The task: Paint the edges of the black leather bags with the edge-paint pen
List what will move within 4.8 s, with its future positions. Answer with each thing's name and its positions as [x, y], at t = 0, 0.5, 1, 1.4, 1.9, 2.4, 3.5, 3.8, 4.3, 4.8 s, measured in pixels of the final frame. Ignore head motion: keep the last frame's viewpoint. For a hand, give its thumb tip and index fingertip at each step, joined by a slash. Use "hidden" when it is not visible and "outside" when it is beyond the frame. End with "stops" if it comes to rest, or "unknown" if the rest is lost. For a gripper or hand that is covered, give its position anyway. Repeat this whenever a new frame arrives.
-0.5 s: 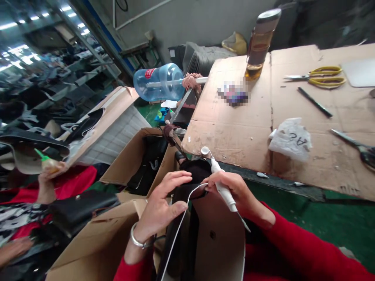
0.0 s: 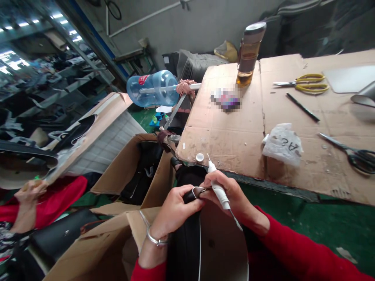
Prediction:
white edge-paint pen: [220, 191] [232, 172] [223, 155] [221, 155] [226, 153] [225, 154] [222, 154] [220, 157] [222, 155] [224, 156]
black leather bag with beige lining: [208, 238] [207, 220] [203, 207] [202, 201] [204, 200] [202, 202] [204, 205] [204, 205] [201, 204] [201, 204]
left hand: [205, 200]/[205, 201] [199, 185]/[201, 184] [198, 170]/[197, 172] [197, 167]/[197, 167] [200, 167]/[201, 166] [202, 169]/[202, 170] [199, 169]/[199, 170] [200, 168]/[200, 168] [197, 168]/[197, 168] [198, 168]/[197, 168]
right hand: [201, 195]/[206, 189] [217, 170]/[215, 160] [209, 155]/[212, 156] [208, 156]/[208, 158] [213, 155]/[213, 158] [213, 156]/[213, 160] [210, 157]/[211, 158] [207, 160]/[207, 160] [210, 157]/[210, 158] [212, 160]/[212, 163]

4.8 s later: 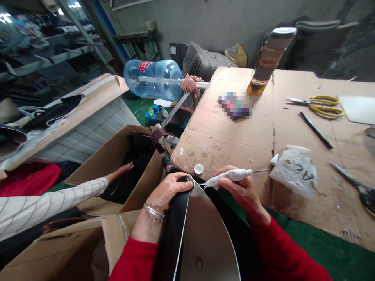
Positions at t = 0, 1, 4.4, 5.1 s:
white edge-paint pen: [231, 176] [234, 184] [228, 196] [219, 205]
black leather bag with beige lining: [196, 234] [197, 239] outside outside
right hand: [217, 180]/[215, 181] [218, 188]/[213, 185] [207, 228]/[220, 191] [197, 224]/[209, 204]

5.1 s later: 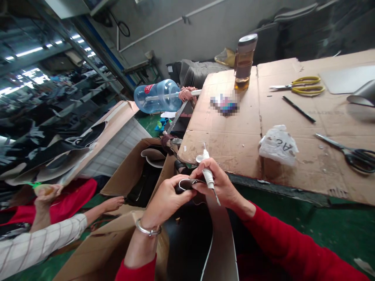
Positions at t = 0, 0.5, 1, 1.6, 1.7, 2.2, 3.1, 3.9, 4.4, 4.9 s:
white edge-paint pen: [208, 174] [209, 174] [222, 165] [220, 152] [219, 154] [216, 156] [220, 154] [218, 154] [220, 152] [217, 155]
black leather bag with beige lining: [199, 237] [196, 229] [200, 219] [199, 210] [199, 208] [200, 202] [201, 201] [201, 202] [201, 202] [199, 209]
left hand: [197, 192]/[198, 184] [194, 185]/[192, 189] [201, 177]/[199, 178] [200, 171]/[199, 173] [200, 172]/[199, 173] [200, 169]/[200, 170] [202, 171]/[201, 171] [201, 172]/[200, 175] [201, 171]/[200, 174] [199, 177]/[201, 176]
right hand: [194, 187]/[201, 174] [195, 182]/[201, 174] [210, 166]/[210, 161] [208, 155]/[208, 156] [207, 156]/[207, 157] [204, 159]/[204, 158] [209, 157]/[210, 161] [207, 158]/[209, 164] [210, 154]/[210, 157] [205, 159]/[205, 158]

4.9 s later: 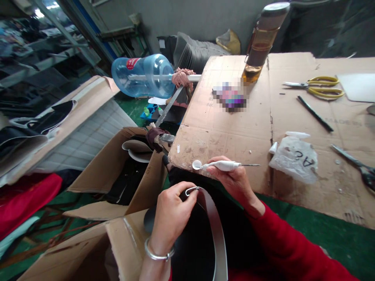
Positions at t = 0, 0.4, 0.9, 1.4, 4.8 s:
white edge-paint pen: [223, 165] [219, 174] [240, 175] [232, 188] [157, 188]
black leather bag with beige lining: [196, 238] [186, 247] [184, 254] [185, 259] hidden
left hand: [197, 191]/[198, 189] [192, 193]/[195, 192] [196, 199]/[196, 192] [195, 203]/[193, 194] [124, 242]/[118, 235]
right hand: [208, 169]/[207, 168] [204, 177]/[204, 173] [223, 183]/[219, 180] [219, 197]/[215, 196] [142, 195]/[140, 186]

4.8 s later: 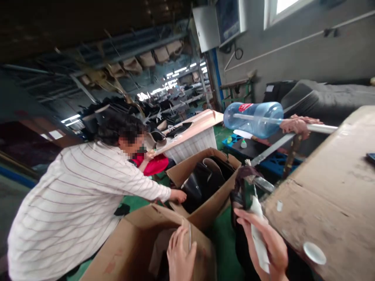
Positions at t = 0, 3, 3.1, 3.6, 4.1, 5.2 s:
white edge-paint pen: [259, 234] [187, 241] [187, 241] [187, 240] [188, 240] outside
left hand: [191, 245]/[189, 234] outside outside outside outside outside
right hand: [241, 228]/[241, 218] [180, 246]/[186, 232] [180, 246]/[186, 232] [181, 244]/[188, 230] [182, 244]/[189, 229] outside/[228, 279]

